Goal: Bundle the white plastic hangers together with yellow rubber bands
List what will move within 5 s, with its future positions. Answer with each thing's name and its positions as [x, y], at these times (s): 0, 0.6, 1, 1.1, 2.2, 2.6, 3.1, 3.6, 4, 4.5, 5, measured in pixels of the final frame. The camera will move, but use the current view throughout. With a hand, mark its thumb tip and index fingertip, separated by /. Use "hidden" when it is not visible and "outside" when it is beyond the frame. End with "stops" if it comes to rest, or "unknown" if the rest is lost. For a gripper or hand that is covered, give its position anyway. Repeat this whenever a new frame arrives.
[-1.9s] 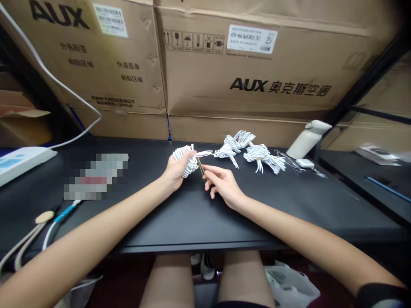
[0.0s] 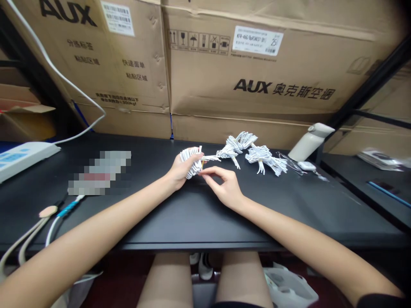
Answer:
bundle of white plastic hangers: [193, 161] [191, 160] [192, 161] [193, 161] [195, 163] [193, 159] [202, 170] [203, 171] [201, 170] [201, 170] [199, 168]
yellow rubber band: [202, 163] [205, 163] [203, 163] [204, 163] [205, 165] [211, 163] [217, 168] [217, 169] [213, 172] [213, 171] [210, 169]
left hand: [204, 155]/[202, 153] [202, 154]/[199, 152] [203, 154]/[201, 154] [202, 153]/[201, 153] [204, 156]/[206, 161] [203, 154]/[206, 154] [212, 171]/[217, 167] [213, 170]/[217, 168] [212, 167]/[215, 167] [211, 166]/[215, 167] [208, 164]/[210, 162]
right hand: [205, 176]/[198, 176] [208, 173]/[202, 174] [208, 176]/[199, 174] [210, 174]/[201, 172] [211, 171]/[211, 170] [226, 151]/[227, 153] [223, 153]/[225, 155] [232, 147]/[237, 158] [220, 173]/[217, 175] [221, 177]/[218, 174] [214, 169]/[213, 167]

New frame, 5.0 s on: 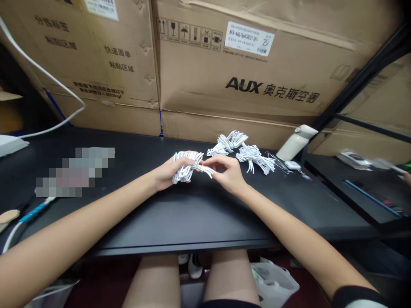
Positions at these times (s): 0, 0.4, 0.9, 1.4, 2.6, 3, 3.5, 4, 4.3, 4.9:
bundle of white plastic hangers: [187, 167] [191, 172] [190, 175] [192, 182] [201, 175] [199, 172] [202, 179] [204, 179] [202, 178] [202, 182]
yellow rubber band: [200, 169] [201, 176] [203, 177] [206, 189] hidden hidden hidden hidden hidden hidden
left hand: [198, 163]/[199, 160] [202, 172]/[204, 166] [201, 180]/[205, 172] [200, 192]/[207, 181] [208, 185]/[207, 167] [209, 180]/[204, 165] [212, 191]/[212, 174] [209, 191]/[206, 177] [208, 191]/[205, 175] [202, 198]/[212, 174]
right hand: [204, 168]/[202, 166] [207, 168]/[209, 171] [212, 167]/[219, 166] [215, 194]/[224, 192] [222, 146]/[217, 150] [220, 147]/[213, 148] [196, 187]/[194, 171] [206, 186]/[198, 170] [204, 189]/[197, 167] [197, 182]/[191, 177]

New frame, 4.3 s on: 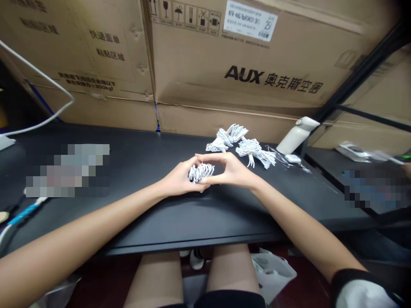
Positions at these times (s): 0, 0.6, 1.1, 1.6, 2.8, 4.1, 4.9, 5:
bundle of white plastic hangers: [202, 174] [202, 178] [207, 173] [207, 171] [208, 168] stops
left hand: [208, 186]/[205, 171] [202, 194]/[211, 169] [200, 184]/[205, 172] [204, 181]/[208, 172] [206, 176]/[203, 171] [205, 175]/[204, 163] [199, 167]/[204, 163] [201, 166]/[204, 162]
right hand: [204, 185]/[196, 163] [196, 178]/[189, 173] [204, 169]/[202, 155] [215, 172]/[211, 171] [216, 170]/[214, 169] [220, 158]/[222, 160] [215, 172]/[215, 169] [216, 170]/[214, 170]

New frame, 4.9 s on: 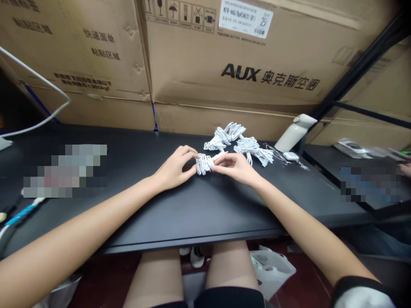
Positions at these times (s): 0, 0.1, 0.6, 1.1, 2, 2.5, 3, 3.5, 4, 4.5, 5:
bundle of white plastic hangers: [205, 164] [203, 166] [205, 171] [203, 174] [200, 172] [199, 166] [191, 160] [192, 153] [232, 138] [242, 142] [237, 145]
left hand: [196, 166]/[201, 162] [197, 165]/[200, 161] [202, 169]/[201, 170] [204, 170]/[204, 172] [194, 174]/[196, 171] [194, 166]/[190, 164] [181, 152]/[180, 154] [180, 152]/[180, 152] [176, 155]/[178, 156] stops
right hand: [212, 171]/[212, 168] [213, 169]/[211, 168] [214, 169]/[212, 167] [211, 172]/[213, 175] [208, 172]/[209, 175] [212, 164]/[211, 165] [202, 169]/[201, 169] [196, 159]/[197, 159] [228, 134]/[228, 133] [248, 137]/[245, 133] [238, 140]/[233, 135]

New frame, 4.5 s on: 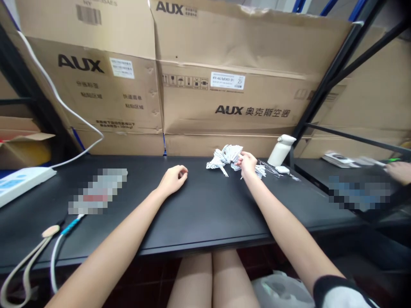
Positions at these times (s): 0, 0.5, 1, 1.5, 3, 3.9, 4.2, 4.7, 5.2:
bundle of white plastic hangers: [236, 161] [233, 163] [225, 166] stops
bundle of white plastic hangers: [220, 155] [220, 155] [220, 155] [217, 155] [185, 167] [189, 168] [187, 168] [188, 178] [189, 177]
left hand: [186, 175]/[188, 175] [185, 175]/[187, 175] [185, 176]/[187, 176] [186, 175]/[188, 176] [192, 177]/[192, 167] [194, 181]/[197, 168] [195, 182]/[198, 172] [197, 188]/[197, 187] [199, 189]/[197, 186]
right hand: [243, 156]/[240, 153] [235, 159]/[230, 155] [232, 169]/[230, 167] [222, 153]/[222, 148] [195, 172]/[194, 169] [192, 177]/[193, 177] [192, 177]/[190, 178] [189, 181]/[188, 184] [199, 165]/[194, 167]

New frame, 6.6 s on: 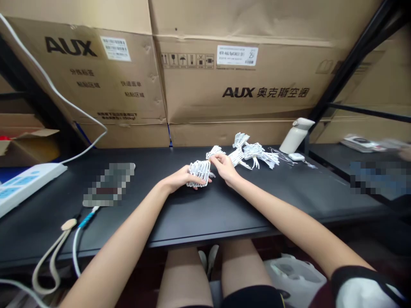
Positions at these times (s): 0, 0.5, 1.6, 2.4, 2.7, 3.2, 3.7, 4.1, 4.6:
bundle of white plastic hangers: [200, 174] [197, 169] [195, 173] [194, 172] [193, 171] [194, 171] [186, 172] [184, 173] [173, 172]
left hand: [206, 182]/[211, 172] [206, 169]/[207, 171] [158, 180]/[159, 165] [187, 175]/[189, 178] [188, 175]/[188, 182] [189, 169]/[198, 168] [179, 158]/[185, 157] [196, 170]/[192, 166] [180, 159]/[178, 160]
right hand: [209, 156]/[210, 162] [203, 161]/[201, 163] [199, 167]/[203, 171] [198, 167]/[199, 168] [198, 167]/[200, 166] [198, 165]/[198, 169] [192, 172]/[191, 172] [194, 175]/[195, 174] [201, 168]/[203, 170]

